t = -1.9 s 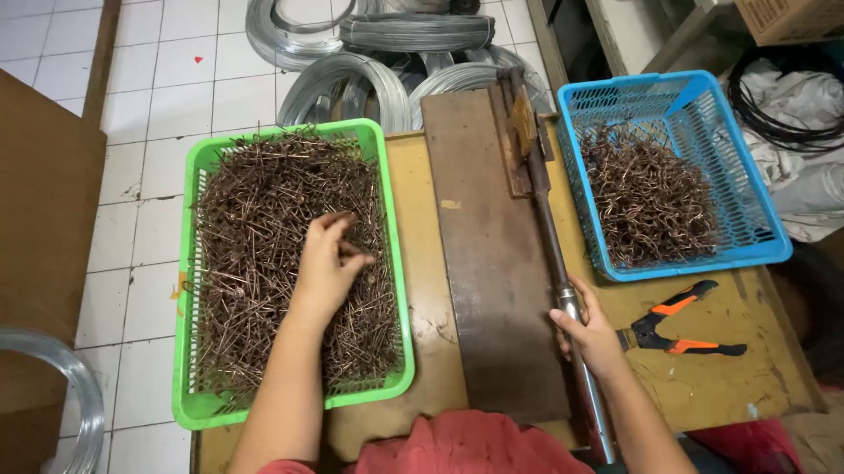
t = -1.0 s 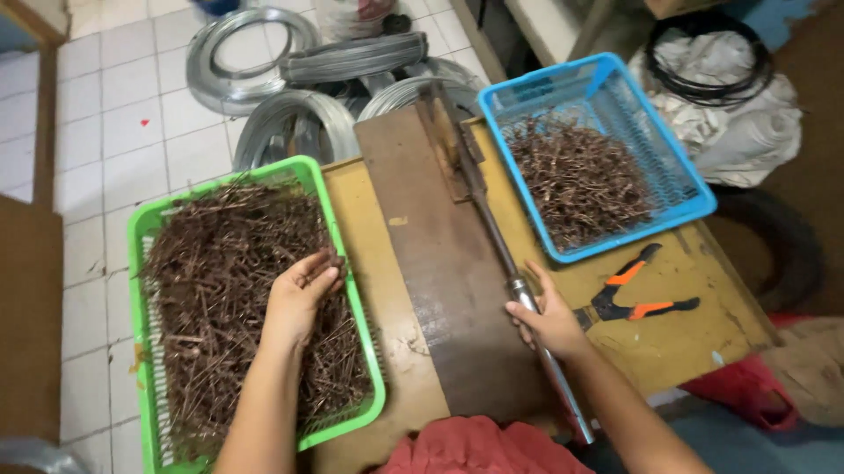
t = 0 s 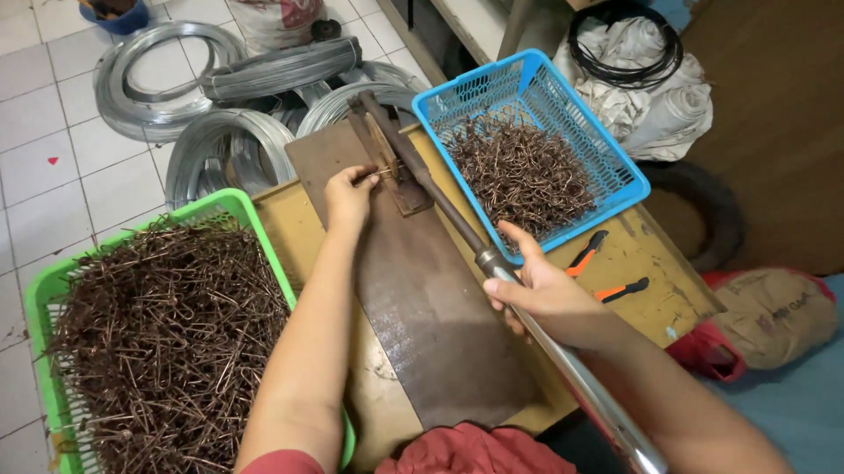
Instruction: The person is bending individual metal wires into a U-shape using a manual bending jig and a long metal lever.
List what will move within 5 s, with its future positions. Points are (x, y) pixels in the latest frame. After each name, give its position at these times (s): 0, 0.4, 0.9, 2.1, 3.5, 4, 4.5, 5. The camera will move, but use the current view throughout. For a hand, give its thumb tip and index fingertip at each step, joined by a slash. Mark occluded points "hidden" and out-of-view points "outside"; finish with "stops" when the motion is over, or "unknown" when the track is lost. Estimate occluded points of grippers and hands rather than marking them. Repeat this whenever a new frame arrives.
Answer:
long metal lever with chrome handle: (489, 261) (486, 275) (478, 287) (468, 279) (469, 282) (471, 284) (476, 289) (478, 290)
left hand: (378, 178)/(375, 167) (388, 174)/(381, 162) (383, 173)/(381, 164) (519, 269)/(530, 251) (499, 266)/(520, 235) (501, 268)/(518, 234) (357, 169)/(348, 158) (380, 174)/(376, 175)
right hand: (488, 286)/(498, 226) (490, 302)/(503, 245) (478, 314)/(494, 253) (472, 316)/(500, 257) (473, 317)/(484, 278) (476, 313)/(484, 271) (471, 309)/(492, 248) (467, 314)/(477, 314)

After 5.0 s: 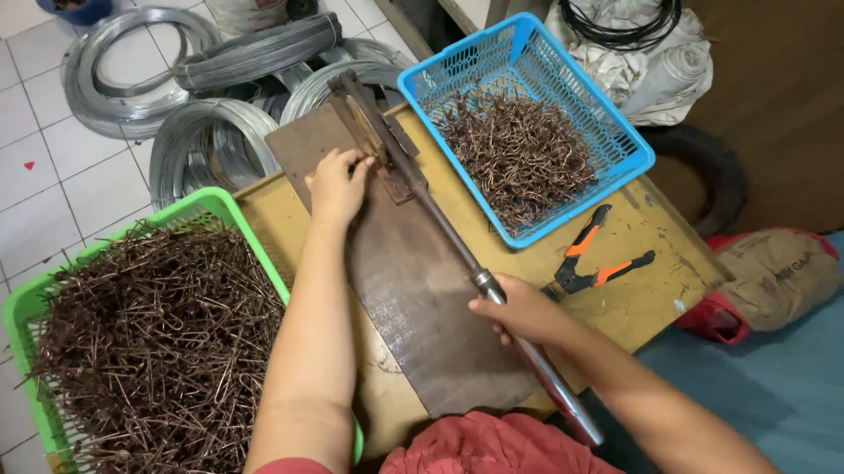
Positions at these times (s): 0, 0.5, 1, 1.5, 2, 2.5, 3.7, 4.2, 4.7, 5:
long metal lever with chrome handle: (483, 279) (489, 244) (492, 271) (479, 283) (478, 282) (477, 282) (469, 277) (475, 284) stops
short copper-colored wire: (377, 159) (379, 163) (398, 191) (398, 194) (420, 195) (418, 184) hidden hidden hidden hidden
left hand: (371, 159)/(366, 161) (373, 162)/(374, 164) (387, 190)/(385, 194) (385, 172)/(399, 178) (419, 205)/(426, 183) (424, 208)/(419, 168) (506, 227)/(520, 206) (233, 307)/(198, 274) (231, 323)/(243, 300) (247, 306)/(233, 287)
right hand: (473, 306)/(483, 305) (488, 270)/(498, 284) (486, 299)/(496, 301) (470, 307)/(477, 307) (469, 307)/(479, 309) (469, 308)/(489, 254) (468, 307)/(482, 268) stops

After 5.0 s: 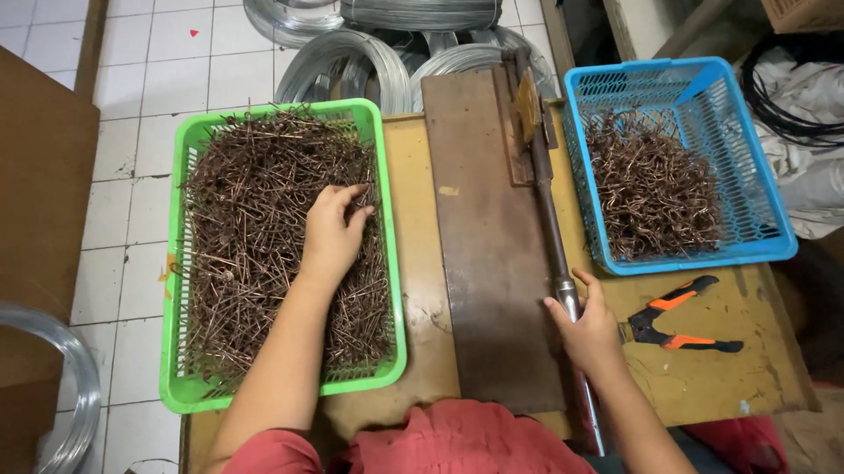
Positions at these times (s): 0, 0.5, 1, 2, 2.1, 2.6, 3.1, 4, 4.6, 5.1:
long metal lever with chrome handle: (564, 286) (565, 287) (576, 283) (606, 260) (606, 262) (587, 278) (585, 279) (574, 271) (566, 282) (569, 282)
short copper-colored wire: (365, 192) (372, 199) (442, 164) (499, 138) (504, 140) (516, 143) (520, 141) (530, 140) stops
left hand: (368, 208)/(364, 188) (368, 196)/(364, 184) (445, 157)/(437, 149) (485, 133)/(476, 138) (495, 136)/(488, 141) (513, 137)/(503, 142) (522, 135)/(503, 138) (628, 275)/(632, 255) (618, 272)/(635, 246) (614, 271)/(641, 244)
right hand: (547, 303)/(575, 274) (547, 304)/(572, 275) (571, 309)/(601, 259) (604, 301)/(622, 245) (605, 303)/(622, 245) (577, 312)/(606, 257) (574, 309)/(607, 256) (564, 327)/(564, 288) (560, 316)/(576, 268) (563, 314)/(582, 266)

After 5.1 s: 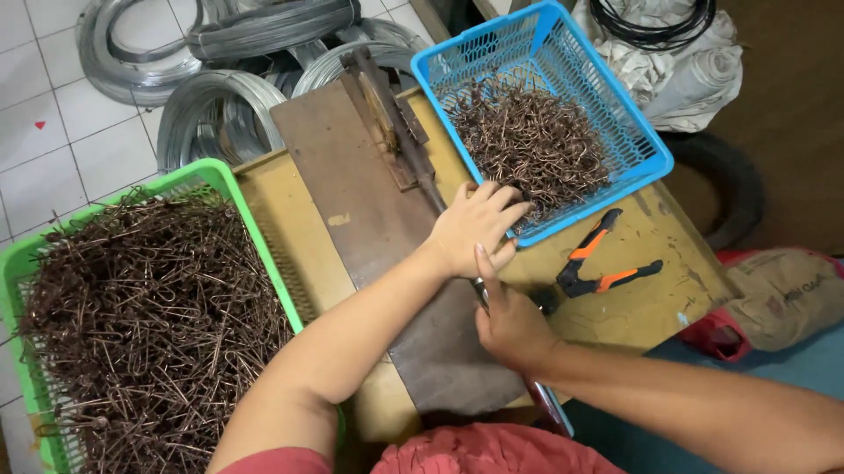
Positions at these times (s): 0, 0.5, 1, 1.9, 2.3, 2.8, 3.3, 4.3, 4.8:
long metal lever with chrome handle: (475, 273) (475, 274) (474, 272) (478, 271) (487, 255) (487, 240) (490, 234) (474, 275) (472, 273)
short copper-colored wire: (386, 147) (386, 147) (386, 147) (386, 147) (380, 143) (383, 144) (393, 150) (400, 158) (423, 176)
left hand: (512, 246)/(526, 211) (512, 247)/(521, 213) (510, 246)/(522, 211) (360, 134)/(351, 134) (373, 143)/(370, 144) (371, 140)/(370, 156) (378, 151)/(378, 166) (399, 136)/(397, 152) (430, 172)/(432, 153)
right hand: (480, 306)/(479, 254) (485, 305)/(480, 257) (480, 301)/(478, 251) (473, 307)/(496, 237) (487, 291)/(510, 215) (488, 279)/(506, 191) (485, 271)/(506, 186) (469, 308)/(485, 245) (467, 310)/(480, 245)

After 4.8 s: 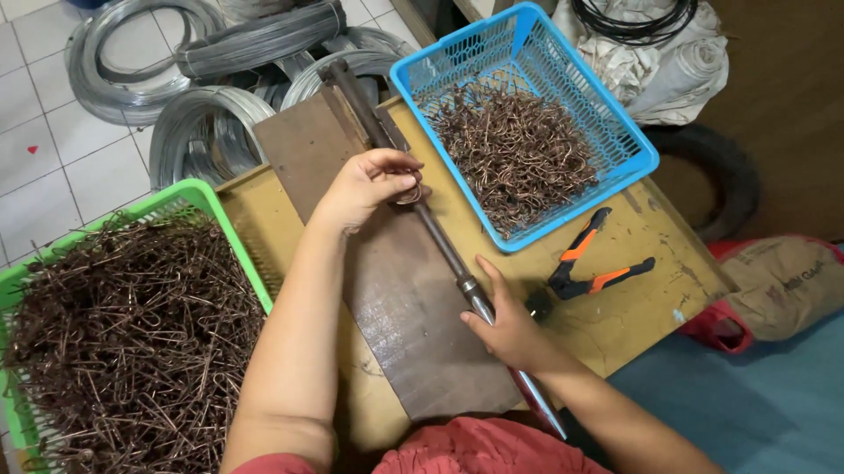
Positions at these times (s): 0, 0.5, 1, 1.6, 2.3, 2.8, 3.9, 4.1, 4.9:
long metal lever with chrome handle: (467, 283) (467, 286) (466, 287) (466, 283) (465, 287) (465, 289) (466, 289) (466, 287) (473, 251)
short copper-colored wire: hidden hidden hidden hidden hidden hidden (228, 279) (280, 256) (363, 156)
left hand: (418, 183)/(420, 163) (423, 191)/(424, 170) (425, 201)/(421, 179) (566, 142)/(561, 112) (256, 277)/(240, 245) (227, 271)/(199, 257) (229, 246)/(224, 236) (290, 236)/(284, 223) (353, 141)/(342, 159)
right hand: (463, 321)/(473, 253) (462, 319)/(472, 253) (462, 322)/(470, 258) (462, 316)/(476, 259) (456, 316)/(465, 257) (460, 320)/(469, 261) (463, 317)/(472, 262) (465, 320)/(479, 258) (476, 293)/(482, 216)

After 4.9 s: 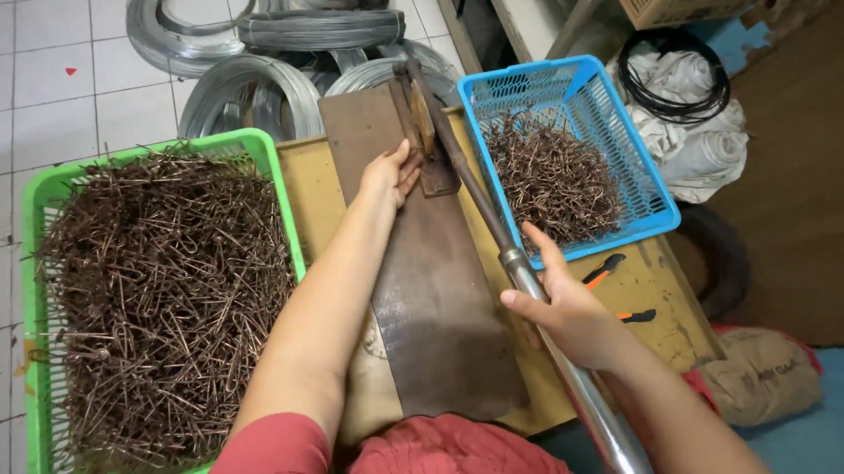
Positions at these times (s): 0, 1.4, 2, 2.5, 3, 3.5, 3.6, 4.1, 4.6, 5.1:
long metal lever with chrome handle: (513, 259) (499, 282) (486, 281) (484, 279) (487, 281) (491, 285) (491, 285) (492, 288) (521, 257) (513, 275)
short copper-colored wire: (417, 153) hidden (423, 145) (423, 145) (423, 145) (423, 145) (423, 145) (423, 145) (427, 156) (447, 189)
left hand: (409, 138)/(389, 153) (436, 117)/(413, 116) (538, 259)/(545, 234) (535, 266)/(545, 246) (534, 257)/(546, 236) (529, 247)/(540, 232) (525, 241)/(539, 222) (413, 141)/(394, 126) (421, 157)/(422, 155) (432, 190)/(424, 199)
right hand: (509, 297)/(526, 230) (491, 317)/(523, 254) (489, 325)/(505, 258) (482, 313)/(498, 262) (487, 316)/(505, 266) (486, 308)/(508, 257) (479, 301)/(506, 252) (473, 313)/(485, 317) (507, 292)/(515, 295) (502, 307)/(508, 305)

